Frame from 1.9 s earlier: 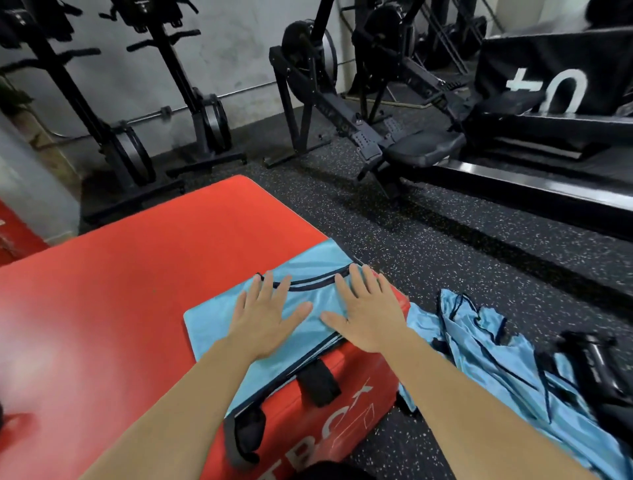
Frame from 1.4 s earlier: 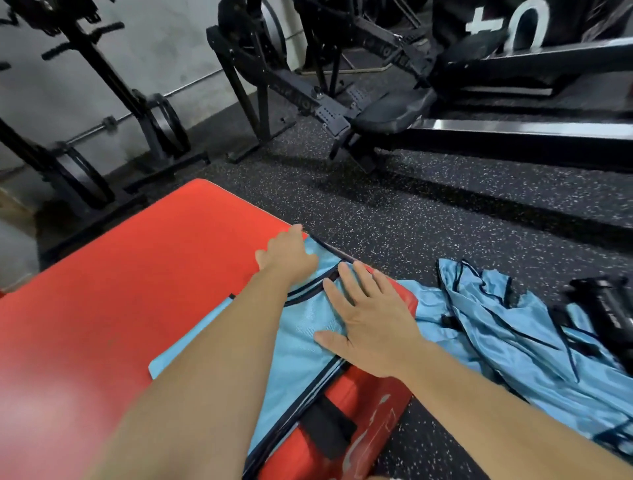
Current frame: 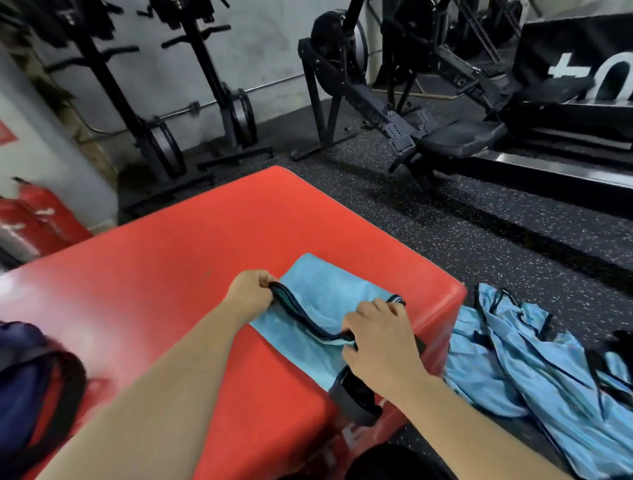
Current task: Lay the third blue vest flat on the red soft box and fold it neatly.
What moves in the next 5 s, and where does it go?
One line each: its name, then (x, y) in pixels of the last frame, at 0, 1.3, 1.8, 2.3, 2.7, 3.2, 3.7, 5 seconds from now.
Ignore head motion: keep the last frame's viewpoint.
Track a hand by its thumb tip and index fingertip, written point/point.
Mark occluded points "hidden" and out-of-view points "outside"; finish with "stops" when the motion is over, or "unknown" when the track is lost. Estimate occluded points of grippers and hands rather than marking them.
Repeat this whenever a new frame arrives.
light blue vest with black trim: (321, 312) (321, 332) (311, 321) (298, 299) (286, 281) (293, 279) (299, 287) (294, 294)
left hand: (263, 296)/(281, 291) (335, 307)/(320, 273) (269, 308)/(253, 317) (258, 269)/(251, 271) (250, 257)/(242, 253) (259, 297)/(265, 286) (259, 302)/(272, 293) (274, 320)/(247, 310)
right hand: (347, 367)/(349, 351) (325, 351)/(349, 323) (327, 358)/(340, 304) (310, 260)/(314, 238) (298, 254)/(287, 235) (339, 269)/(324, 255) (355, 271)/(343, 268) (327, 282)/(319, 268)

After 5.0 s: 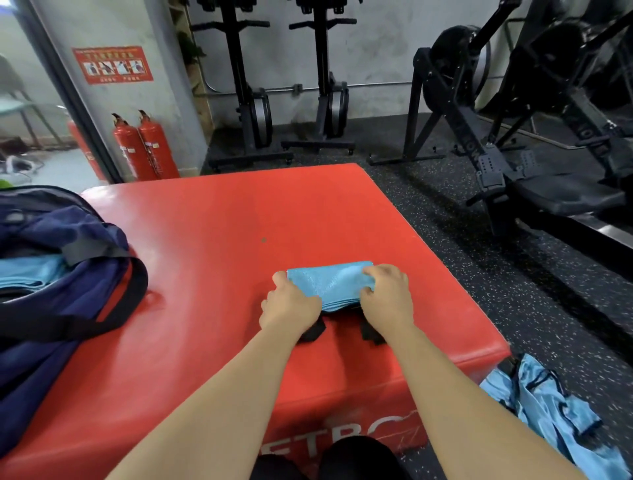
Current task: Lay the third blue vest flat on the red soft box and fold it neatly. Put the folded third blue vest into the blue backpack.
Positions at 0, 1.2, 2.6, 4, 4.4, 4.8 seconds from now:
light blue vest with black trim: (333, 287) (72, 364) outside outside outside hidden
left hand: (307, 302)/(287, 284) (57, 356)/(71, 322) outside outside (180, 264)/(183, 223) (402, 289)/(404, 244)
right hand: (367, 287)/(365, 272) (196, 326)/(163, 329) outside (12, 271)/(33, 232) (180, 264)/(193, 219) (415, 293)/(427, 245)

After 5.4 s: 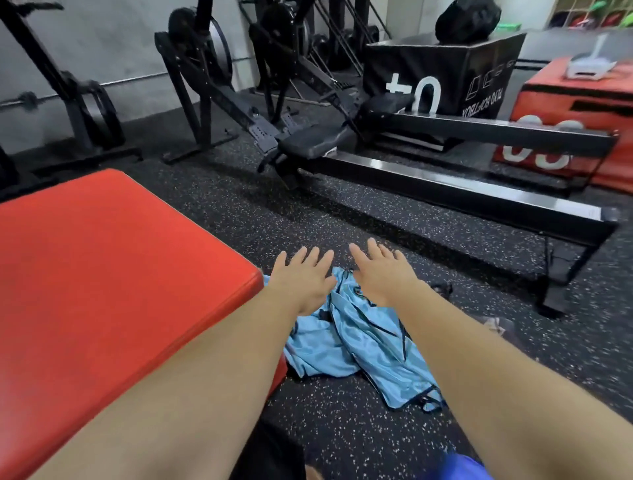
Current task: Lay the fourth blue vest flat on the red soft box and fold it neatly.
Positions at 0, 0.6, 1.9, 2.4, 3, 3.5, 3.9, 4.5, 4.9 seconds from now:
light blue vest with black trim: (381, 341) (381, 341) (372, 318) (356, 336) (286, 329) (282, 340) (297, 394) (316, 421) (327, 374)
left hand: (333, 274)/(329, 246) (347, 295)/(350, 275) (348, 279)/(349, 257) (352, 247)/(339, 256) (299, 232)/(290, 246) (244, 243)/(224, 250) (262, 219)/(263, 225) (225, 238)/(194, 235) (239, 197)/(253, 194)
right hand: (355, 268)/(352, 240) (376, 307)/(377, 290) (357, 261)/(353, 266) (334, 220)/(357, 221) (321, 226)/(350, 209) (342, 227)/(345, 217) (278, 246)/(297, 236) (313, 249)/(336, 227) (362, 190)/(363, 196)

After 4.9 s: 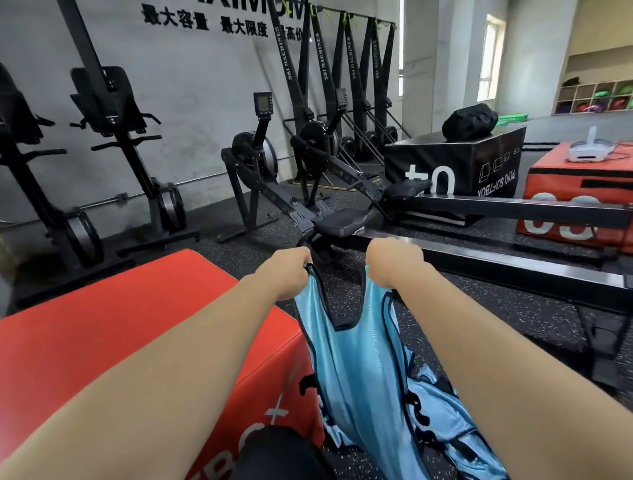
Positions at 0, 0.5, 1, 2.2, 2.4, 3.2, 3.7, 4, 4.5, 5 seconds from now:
light blue vest with black trim: (361, 381) (347, 286) (307, 225) (161, 327) (141, 344) (153, 347) (148, 350) (143, 349) (152, 348) (158, 348)
left hand: (298, 267)/(306, 265) (324, 212)/(323, 211) (258, 159)/(258, 160) outside/(13, 375) outside (126, 416)/(128, 385) outside/(51, 426) (139, 414)/(138, 399) (138, 407)/(120, 417) (148, 405)/(131, 421)
right hand: (380, 261)/(380, 265) (379, 210)/(376, 214) (303, 153)/(318, 164) (32, 376)/(41, 381) outside/(8, 424) (212, 367)/(217, 355) (200, 371)/(194, 368) (250, 343)/(242, 330) (268, 326)/(266, 324) (227, 390)/(246, 368)

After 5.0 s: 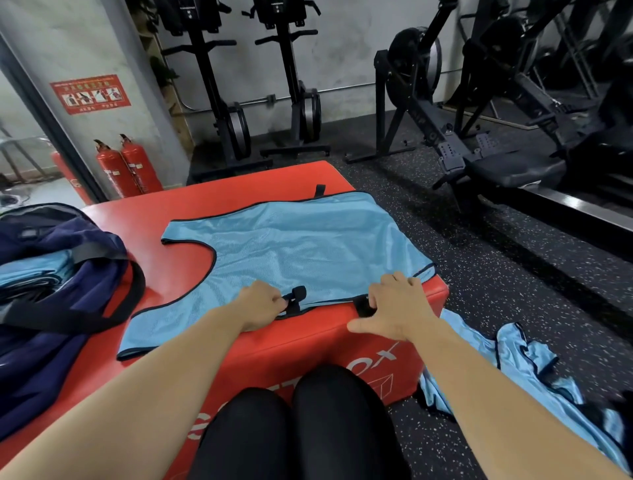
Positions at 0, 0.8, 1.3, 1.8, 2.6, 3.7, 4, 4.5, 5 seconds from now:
light blue vest with black trim: (297, 255) (298, 257) (298, 258) (301, 257) (267, 273) (278, 270) (281, 274) (283, 273) (279, 280)
left hand: (280, 302)/(267, 311) (280, 287)/(266, 310) (302, 298)/(287, 274) (300, 297)/(269, 256) (254, 321)/(223, 281) (275, 236)/(259, 223) (257, 227)/(239, 219) (248, 219)/(248, 220) (247, 230)/(242, 226)
right hand: (352, 321)/(373, 307) (379, 301)/(380, 297) (395, 295)/(386, 287) (332, 282)/(352, 251) (297, 315)/(318, 275) (286, 228)/(292, 219) (322, 209)/(325, 203) (319, 207)/(314, 205) (302, 231)/(300, 212)

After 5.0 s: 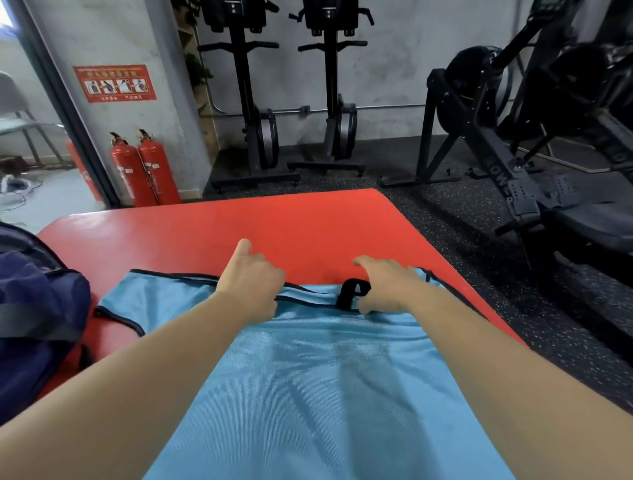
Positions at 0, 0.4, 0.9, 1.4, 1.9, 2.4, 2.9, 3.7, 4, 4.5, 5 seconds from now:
light blue vest with black trim: (316, 386) (310, 345) (320, 354) (319, 356) (322, 380) (310, 395) (308, 401) (310, 359) (312, 362) (321, 404) (339, 441)
left hand: (275, 292)/(268, 286) (283, 265)/(264, 257) (305, 287)/(274, 272) (309, 289)/(268, 266) (290, 378)/(262, 325) outside/(260, 400) outside/(248, 401) (242, 275)/(252, 264) (242, 271)/(238, 271) (227, 299)/(220, 295) (180, 407)/(179, 415)
right hand: (360, 305)/(355, 270) (363, 234)/(358, 228) (361, 273)/(374, 266) (370, 268)/(381, 247) (381, 326)/(397, 294) (458, 416)/(481, 368) (386, 444)/(411, 376) (376, 257)/(370, 252) (373, 261)/(374, 260) (421, 290)/(416, 290) (495, 359)/(481, 356)

